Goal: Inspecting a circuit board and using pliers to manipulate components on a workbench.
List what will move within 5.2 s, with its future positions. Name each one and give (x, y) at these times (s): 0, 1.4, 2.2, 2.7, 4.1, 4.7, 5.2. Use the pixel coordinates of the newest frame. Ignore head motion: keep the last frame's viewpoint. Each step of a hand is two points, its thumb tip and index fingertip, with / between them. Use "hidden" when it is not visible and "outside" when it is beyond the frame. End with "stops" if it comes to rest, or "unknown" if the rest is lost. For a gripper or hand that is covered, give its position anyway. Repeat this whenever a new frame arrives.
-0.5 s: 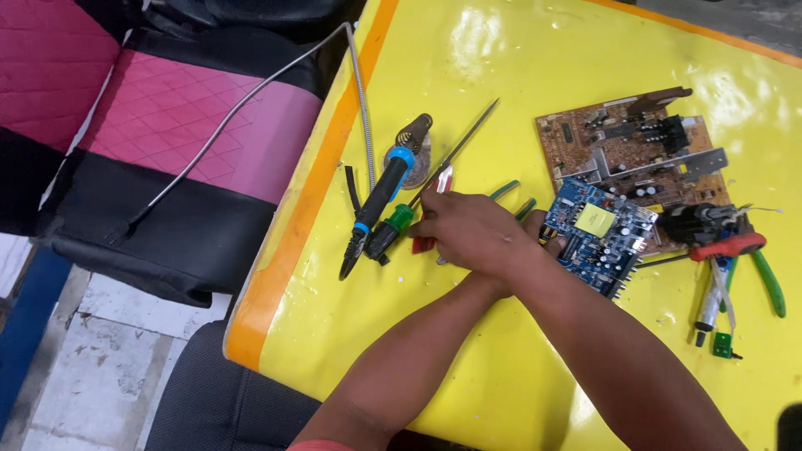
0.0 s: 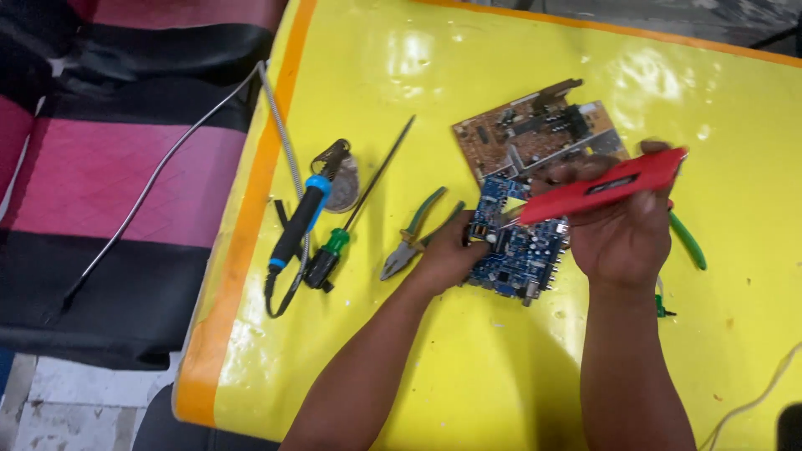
blue circuit board: (516, 242) (467, 259) (463, 252) stops
red utility knife: (599, 189) (549, 217) (539, 229) stops
left hand: (487, 243)/(475, 213) (443, 232)/(447, 210) (431, 224)/(429, 213) stops
right hand: (642, 194)/(640, 150) (521, 226)/(539, 212) (510, 228)/(514, 211) (512, 224)/(510, 214) stops

